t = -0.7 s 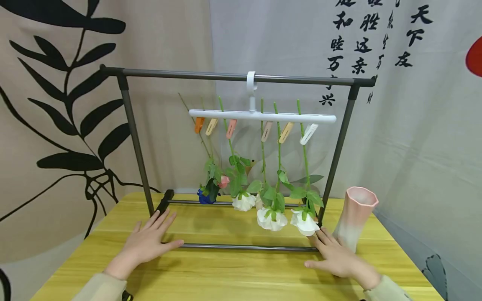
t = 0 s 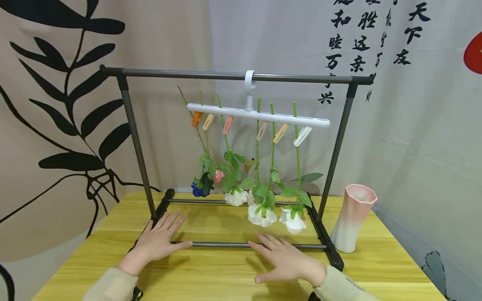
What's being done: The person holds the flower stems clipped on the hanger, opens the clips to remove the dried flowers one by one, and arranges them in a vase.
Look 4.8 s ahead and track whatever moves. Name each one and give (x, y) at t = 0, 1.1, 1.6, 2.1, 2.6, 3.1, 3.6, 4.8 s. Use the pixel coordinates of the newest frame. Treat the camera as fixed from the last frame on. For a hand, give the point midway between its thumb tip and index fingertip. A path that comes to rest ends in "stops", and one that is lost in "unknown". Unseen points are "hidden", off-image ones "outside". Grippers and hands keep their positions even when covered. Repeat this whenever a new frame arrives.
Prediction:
pink rose: (212, 164) (212, 164) (214, 169) (216, 174) (218, 178) (212, 175) (204, 174) hidden
left hand: (185, 227) (181, 177) unknown
right hand: (247, 258) (177, 185) (166, 164) (174, 150) (185, 142) (184, 135) (181, 123) (177, 124)

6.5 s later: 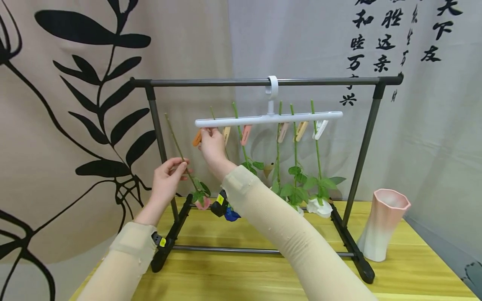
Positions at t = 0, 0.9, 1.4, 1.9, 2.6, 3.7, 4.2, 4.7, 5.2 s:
pink rose: (197, 190) (192, 195) (193, 198) (201, 205) (232, 212) (289, 195) (319, 206) (307, 199) (294, 194)
left hand: (183, 162) (178, 163) (181, 164) (193, 163) (205, 160) (217, 142) (218, 141) (221, 146) (221, 144)
right hand: (199, 126) (192, 148) (184, 170) (192, 173) (218, 177) (283, 164) (305, 151) (308, 159) (312, 156)

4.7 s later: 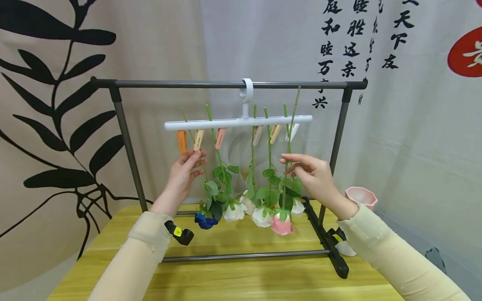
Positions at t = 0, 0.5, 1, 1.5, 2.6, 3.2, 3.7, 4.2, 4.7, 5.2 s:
pink rose: (284, 201) (268, 196) (276, 185) (293, 141) (363, 100) (375, 114) (368, 136) (358, 156) (354, 161) (346, 180)
right hand: (284, 162) (288, 158) (303, 158) (314, 154) (349, 135) (361, 144) (358, 164) (353, 181) (350, 186) (348, 189)

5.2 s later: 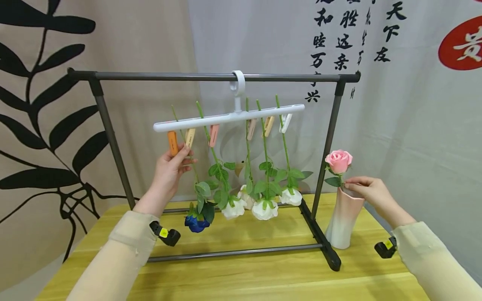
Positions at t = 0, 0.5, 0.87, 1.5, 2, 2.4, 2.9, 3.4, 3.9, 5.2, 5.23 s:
blue rose: (200, 198) (200, 198) (200, 198) (200, 198) (200, 198) (199, 200) (200, 199) (202, 200) (200, 203) (195, 230) (195, 230)
left hand: (185, 146) (184, 146) (183, 146) (180, 144) (182, 146) (183, 147) (185, 155) (189, 160) (190, 169) (190, 196) (190, 196)
right hand: (341, 183) (342, 178) (346, 146) (262, 138) (197, 142) (187, 133) (181, 132) (183, 133) (181, 134) (188, 152) (190, 154)

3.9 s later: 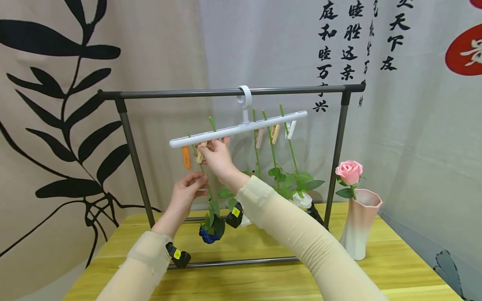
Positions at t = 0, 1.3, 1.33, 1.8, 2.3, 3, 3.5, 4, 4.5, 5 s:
blue rose: (212, 209) (208, 235) (208, 235) (215, 243) (216, 253) (206, 248) (217, 241) (234, 220) (269, 167) (334, 116)
left hand: (203, 176) (202, 202) (203, 203) (213, 207) (216, 210) (216, 225) (215, 210) (203, 167) (210, 149) (212, 148)
right hand: (194, 144) (201, 160) (202, 162) (211, 194) (212, 202) (216, 208) (227, 205) (256, 182) (307, 142) (351, 128)

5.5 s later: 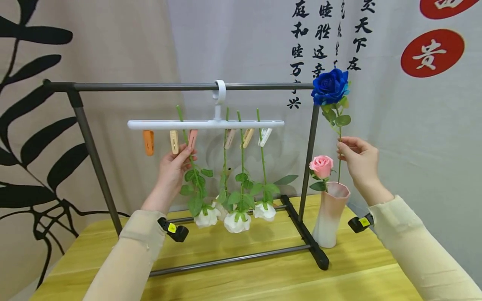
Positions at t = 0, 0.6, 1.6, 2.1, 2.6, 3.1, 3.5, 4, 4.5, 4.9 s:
blue rose: (337, 120) (336, 139) (325, 151) (322, 150) (320, 159) (318, 165) stops
right hand: (332, 141) (333, 163) (330, 179) (329, 181) (330, 182) (337, 173) (351, 138) (305, 136) (231, 148) (204, 138)

